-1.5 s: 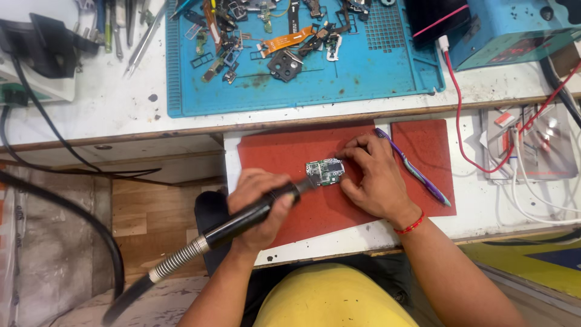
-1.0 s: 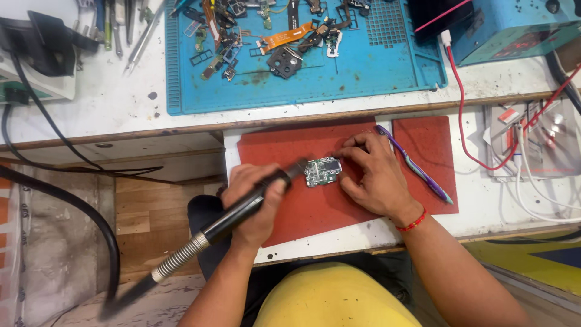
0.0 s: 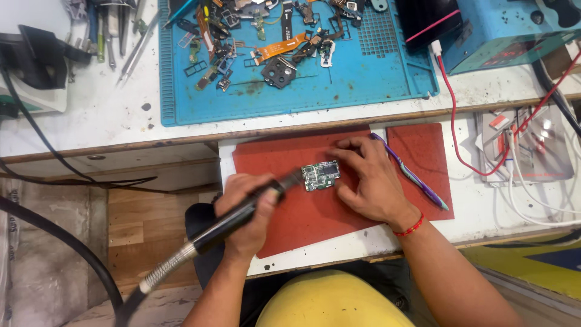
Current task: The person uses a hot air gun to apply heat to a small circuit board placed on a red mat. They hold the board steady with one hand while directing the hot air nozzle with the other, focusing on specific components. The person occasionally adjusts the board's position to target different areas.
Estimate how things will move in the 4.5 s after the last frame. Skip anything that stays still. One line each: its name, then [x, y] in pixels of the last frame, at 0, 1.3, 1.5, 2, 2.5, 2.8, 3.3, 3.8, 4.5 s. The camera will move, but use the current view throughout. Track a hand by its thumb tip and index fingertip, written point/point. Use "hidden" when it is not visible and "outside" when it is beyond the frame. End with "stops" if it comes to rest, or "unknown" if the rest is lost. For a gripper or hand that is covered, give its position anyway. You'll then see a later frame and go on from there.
black hot air gun handpiece: [225, 227] [236, 232] [226, 229] [233, 230] [233, 224] [243, 230] [240, 232] [234, 231] [236, 228]
small green circuit board: [320, 175] [321, 174] [319, 174] [314, 178] [313, 184] [314, 185] [311, 184] [313, 187] [316, 177]
left hand: [277, 193]/[273, 181] [292, 213]/[287, 195] [279, 200]/[275, 187] [289, 211]/[283, 191] [279, 194]/[270, 177] [296, 212]/[290, 193] [293, 215]/[287, 198] [288, 207]/[280, 189] [285, 199]/[277, 182]
right hand: [341, 184]/[331, 153] [340, 186]/[329, 158] [336, 185]/[333, 151] [337, 181]/[327, 163] [334, 186]/[326, 165] [335, 187]/[325, 166] [334, 190]/[328, 170] [334, 189]/[331, 169] [338, 183]/[334, 160]

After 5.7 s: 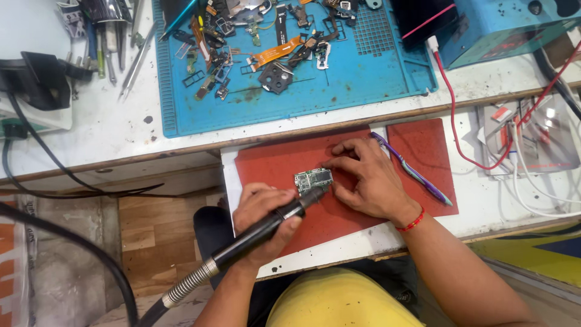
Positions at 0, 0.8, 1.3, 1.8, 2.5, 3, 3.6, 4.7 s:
black hot air gun handpiece: [247, 242] [241, 233] [236, 233] [246, 240] [239, 247] [243, 235] [247, 242] [247, 244]
left hand: [302, 218]/[295, 199] [282, 197]/[276, 184] [283, 200]/[275, 186] [299, 220]/[292, 200] [289, 215]/[280, 200] [284, 205]/[271, 189] [295, 216]/[283, 196] [294, 221]/[283, 201]
right hand: [338, 186]/[327, 164] [340, 193]/[325, 168] [340, 188]/[325, 164] [337, 187]/[327, 158] [342, 177]/[333, 157] [335, 189]/[327, 171] [334, 190]/[326, 172] [342, 182]/[330, 151]

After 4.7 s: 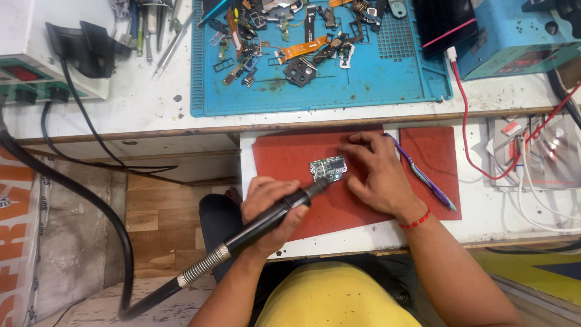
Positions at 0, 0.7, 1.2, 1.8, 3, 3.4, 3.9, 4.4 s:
black hot air gun handpiece: [258, 227] [249, 224] [247, 220] [257, 232] [246, 221] [256, 226] [254, 229] [254, 221]
small green circuit board: [328, 169] [329, 176] [329, 175] [329, 178] [329, 181] [324, 176] [322, 180] [323, 185]
left hand: [305, 209]/[295, 190] [293, 195]/[285, 183] [288, 190]/[278, 178] [304, 215]/[299, 196] [291, 194]/[287, 185] [305, 214]/[297, 193] [306, 215]/[296, 192] [297, 194]/[283, 177]
right hand: [351, 178]/[342, 147] [346, 185]/[331, 161] [345, 183]/[334, 160] [349, 185]/[333, 163] [348, 187]/[333, 167] [343, 188]/[333, 163] [346, 182]/[333, 165] [344, 184]/[337, 167]

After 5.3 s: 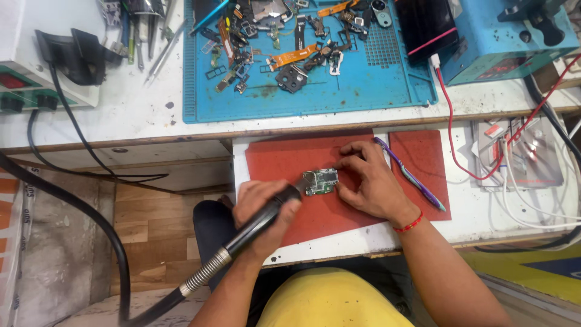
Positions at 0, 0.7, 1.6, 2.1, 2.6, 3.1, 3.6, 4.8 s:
black hot air gun handpiece: [252, 229] [250, 223] [250, 225] [245, 226] [249, 225] [256, 229] [252, 233] [242, 221]
left hand: [300, 206]/[284, 187] [293, 196]/[279, 180] [294, 196]/[282, 182] [288, 197]/[280, 183] [298, 205]/[291, 192] [308, 215]/[296, 195] [304, 227]/[295, 204] [288, 200]/[274, 187]

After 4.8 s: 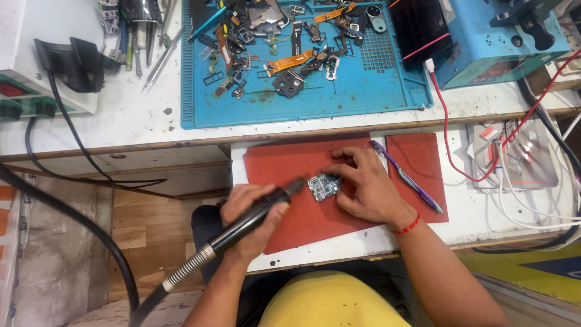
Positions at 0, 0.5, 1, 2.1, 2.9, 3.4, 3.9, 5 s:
black hot air gun handpiece: [241, 227] [248, 236] [246, 237] [240, 231] [251, 235] [248, 230] [236, 231] [244, 234]
left hand: [287, 205]/[274, 191] [299, 228]/[288, 205] [297, 226]/[286, 203] [291, 214]/[283, 200] [301, 219]/[284, 196] [293, 211]/[278, 190] [278, 201]/[266, 190] [288, 211]/[275, 197]
right hand: [343, 194]/[326, 171] [343, 183]/[335, 158] [338, 183]/[335, 164] [339, 186]/[330, 165] [334, 189]/[327, 169] [333, 190]/[326, 170] [335, 183]/[337, 164] [344, 198]/[332, 174]

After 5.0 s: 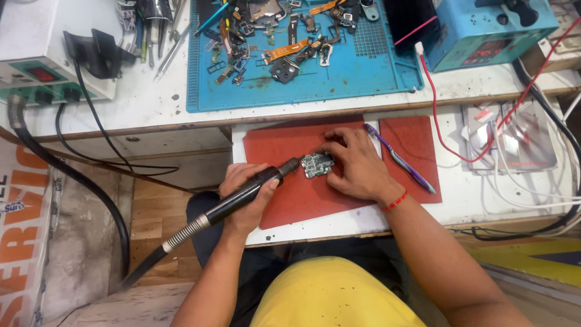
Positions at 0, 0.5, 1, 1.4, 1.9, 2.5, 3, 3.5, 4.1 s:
left hand: [277, 182]/[265, 170] [280, 183]/[270, 170] [283, 193]/[278, 178] [282, 182]/[274, 173] [278, 185]/[274, 179] [276, 177]/[263, 165] [273, 178]/[262, 167] [276, 186]/[271, 174] [279, 183]/[269, 170]
right hand: [333, 174]/[321, 152] [332, 171]/[320, 149] [332, 168]/[319, 149] [332, 170]/[319, 150] [331, 170]/[317, 150] [330, 169]/[316, 149] [329, 163]/[325, 143] stops

